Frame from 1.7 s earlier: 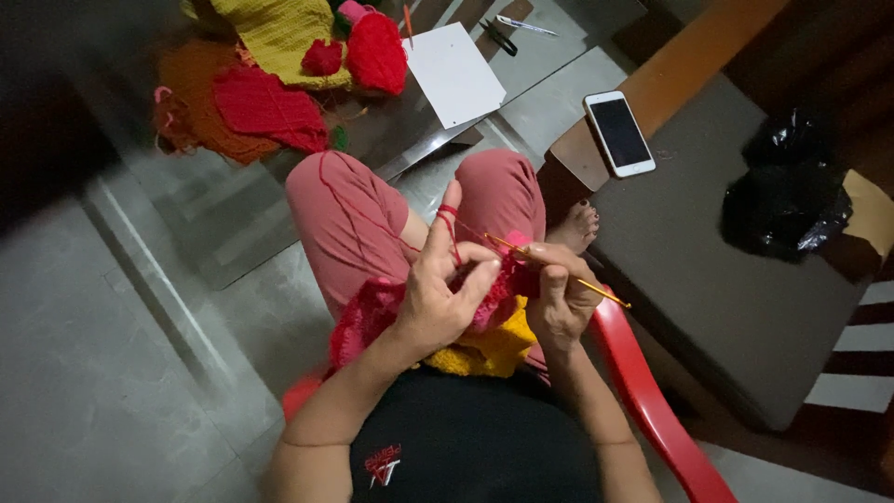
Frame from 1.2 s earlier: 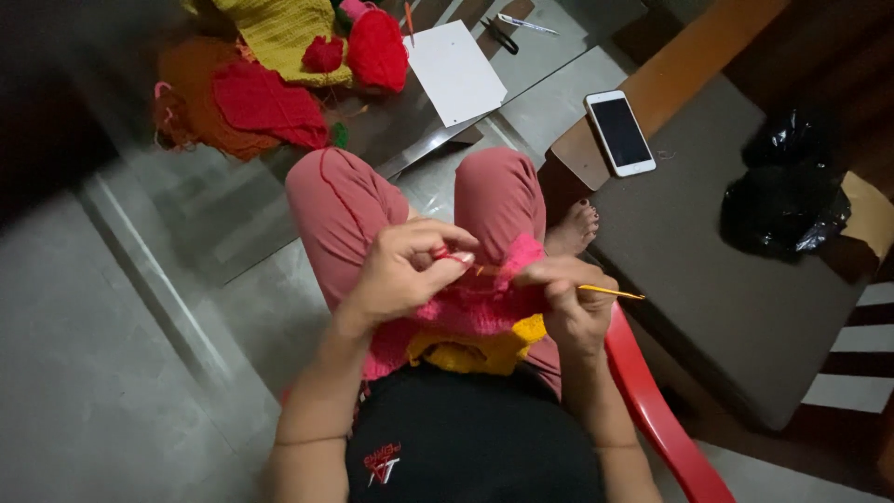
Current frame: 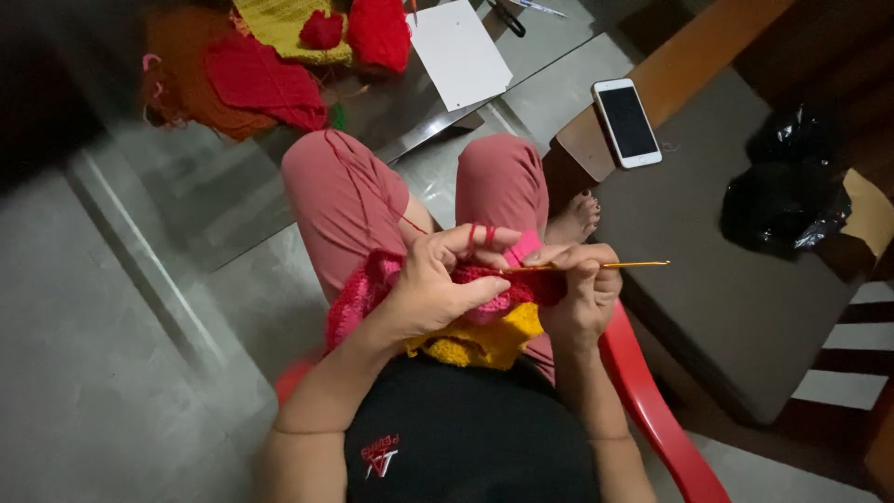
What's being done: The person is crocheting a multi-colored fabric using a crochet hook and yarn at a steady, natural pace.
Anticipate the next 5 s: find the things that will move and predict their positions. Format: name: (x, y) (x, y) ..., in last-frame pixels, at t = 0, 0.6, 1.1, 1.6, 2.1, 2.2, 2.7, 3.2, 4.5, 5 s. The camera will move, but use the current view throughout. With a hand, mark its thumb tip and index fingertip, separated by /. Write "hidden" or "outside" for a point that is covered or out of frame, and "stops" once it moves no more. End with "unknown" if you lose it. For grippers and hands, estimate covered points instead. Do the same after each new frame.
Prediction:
gold crochet hook: (584, 265) (558, 300) (554, 291) (588, 292) (592, 292) (599, 287) (588, 296) (596, 290) (545, 290) (574, 297)
left hand: (509, 288)/(516, 232) (501, 265)/(512, 253) (520, 295)/(504, 256) (511, 259)/(509, 269) (507, 293)/(494, 191) (506, 284)/(505, 223) (527, 332)/(520, 219) (500, 278)/(509, 229) (518, 268)/(497, 216) (518, 277)/(502, 228)
right hand: (598, 264)/(561, 264) (523, 288)/(519, 275) (548, 315)/(541, 284) (599, 297)/(566, 285) (601, 296)/(568, 289) (611, 292)/(576, 285) (586, 300)/(558, 285) (614, 296)/(577, 286) (524, 286)/(524, 276) (561, 292)/(549, 276)

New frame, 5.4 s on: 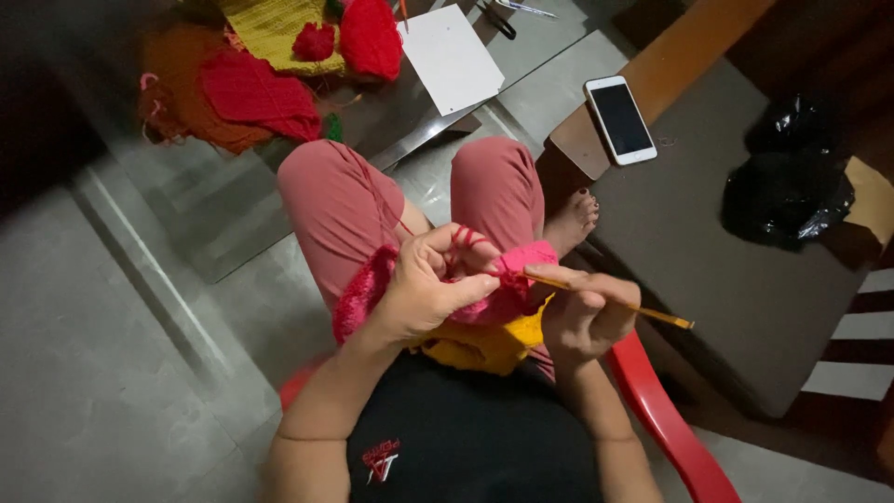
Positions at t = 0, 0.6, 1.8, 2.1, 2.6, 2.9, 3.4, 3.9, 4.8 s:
gold crochet hook: (603, 298) (548, 292) (601, 300) (601, 298) (592, 284) (581, 266) (586, 275) (570, 265) (581, 294)
left hand: (503, 285)/(496, 251) (507, 286)/(489, 207) (503, 295)/(502, 214) (506, 300)/(509, 223) (493, 299)/(512, 245) (511, 293)/(504, 212) (500, 296)/(503, 210) (517, 280)/(498, 207) (488, 288)/(504, 222)
right hand: (604, 300)/(578, 286) (531, 291)/(520, 280) (597, 304)/(574, 287) (593, 302)/(570, 286) (606, 285)/(577, 278) (596, 265)/(572, 262) (596, 275)/(572, 266) (579, 265)/(555, 257) (591, 304)/(570, 291)

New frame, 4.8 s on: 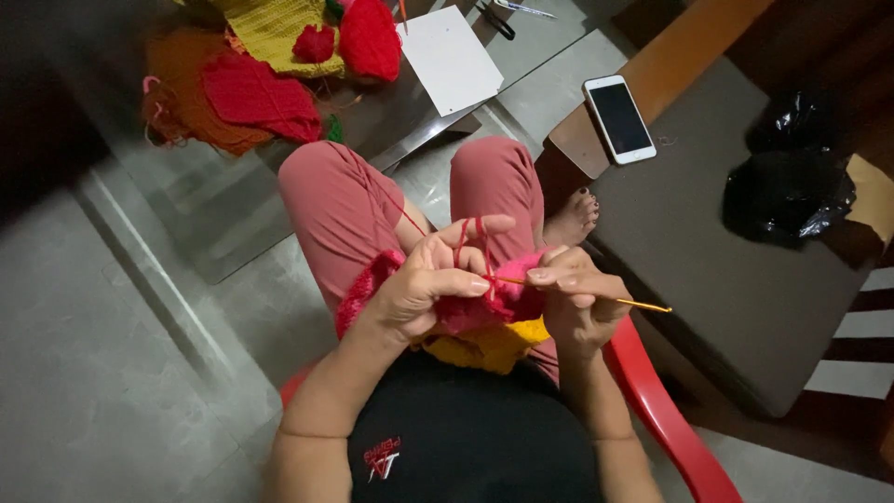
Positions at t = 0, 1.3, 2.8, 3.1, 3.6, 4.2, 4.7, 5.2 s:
gold crochet hook: (580, 292) (577, 260) (560, 284) (589, 273) (601, 282) (584, 298) (545, 286) (576, 290)
left hand: (487, 286)/(503, 221) (502, 281)/(509, 221) (514, 297)/(512, 247) (473, 248)/(480, 244) (513, 282)/(505, 233) (525, 334)/(495, 202) (499, 280)/(446, 194) (500, 282)/(469, 187)
right hand: (590, 302)/(568, 290) (590, 256)/(565, 252) (554, 286)/(532, 276) (599, 271)/(570, 273) (617, 281)/(585, 278) (591, 301)/(563, 286) (524, 289)/(518, 273) (573, 294)/(546, 277)

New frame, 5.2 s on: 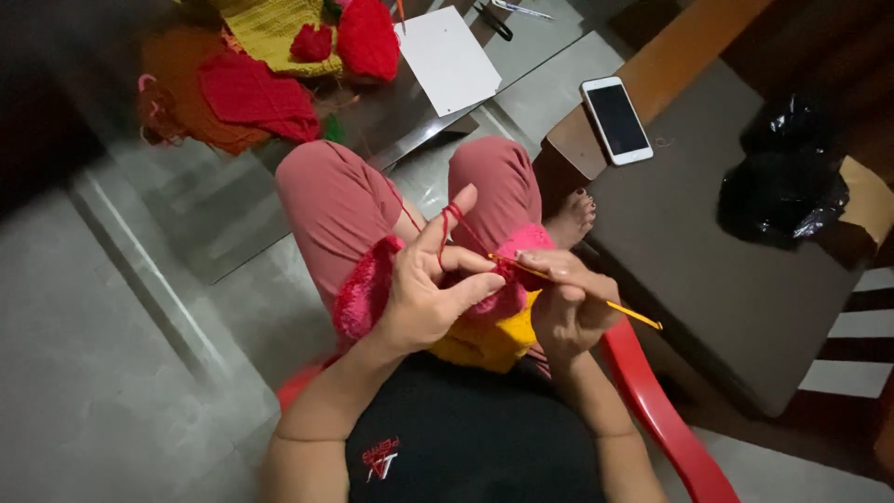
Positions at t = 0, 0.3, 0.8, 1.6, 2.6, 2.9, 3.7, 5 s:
gold crochet hook: (576, 289) (596, 300) (541, 299) (599, 291) (616, 288) (579, 282) (591, 290) (549, 303)
left hand: (500, 282)/(470, 187) (499, 281)/(487, 208) (514, 293)/(498, 216) (498, 295)/(501, 240) (498, 282)/(479, 192) (516, 296)/(477, 182) (495, 286)/(487, 202) (503, 281)/(485, 204)
right hand: (573, 293)/(545, 276) (595, 301)/(565, 288) (513, 299)/(520, 278) (612, 297)/(578, 286) (596, 282)/(576, 271) (599, 270)/(577, 276) (579, 289)/(557, 277) (513, 290)/(508, 274)

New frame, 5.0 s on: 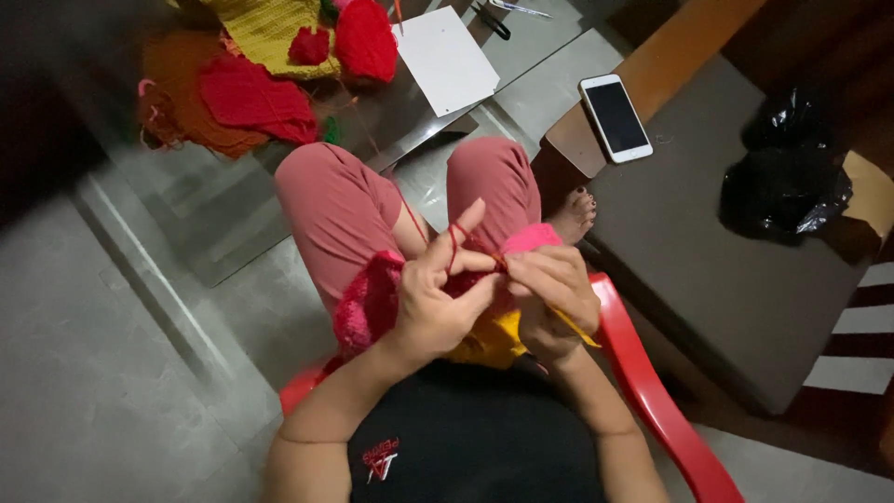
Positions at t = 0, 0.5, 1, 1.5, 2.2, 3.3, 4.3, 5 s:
gold crochet hook: (548, 303) (548, 293) (561, 289) (574, 281) (584, 263) (591, 277) (563, 264) (563, 257)
left hand: (502, 281)/(483, 205) (502, 294)/(485, 200) (497, 281)/(485, 203) (494, 286)/(490, 253) (462, 279)/(474, 238) (493, 295)/(478, 198) (509, 300)/(486, 188) (508, 297)/(499, 201)
right hand: (511, 291)/(506, 275) (528, 302)/(514, 283) (549, 293)/(533, 273) (577, 283)/(550, 279) (595, 263)/(567, 261) (587, 280)/(560, 270) (558, 264)/(544, 253) (563, 262)/(547, 248)

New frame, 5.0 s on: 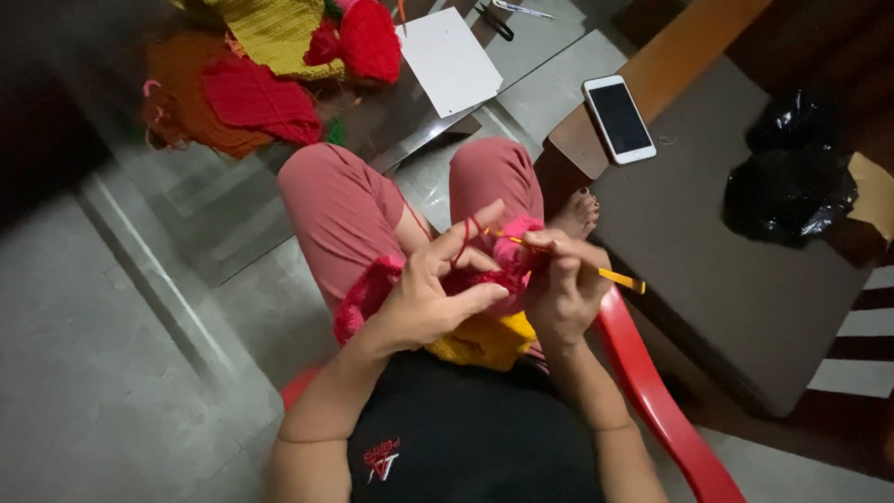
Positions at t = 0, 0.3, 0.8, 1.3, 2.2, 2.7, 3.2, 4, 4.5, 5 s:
gold crochet hook: (566, 257) (570, 250) (564, 254) (582, 262) (563, 277) (571, 273) (583, 265) (589, 295) (556, 273) (561, 257)
left hand: (511, 296)/(503, 200) (510, 291)/(511, 215) (509, 286)/(481, 192) (504, 294)/(494, 205) (510, 292)/(496, 206) (512, 277)/(506, 205) (495, 277)/(504, 225) (500, 284)/(496, 248) (513, 298)/(505, 246) (474, 251)/(482, 225)
right hand: (566, 261)/(550, 248) (582, 245)/(559, 241) (572, 250)/(550, 246) (593, 264)/(567, 255) (565, 278)/(547, 270) (571, 272)/(554, 259) (592, 260)/(565, 258) (587, 302)/(555, 281) (554, 274)/(533, 265) (566, 249)/(545, 259)

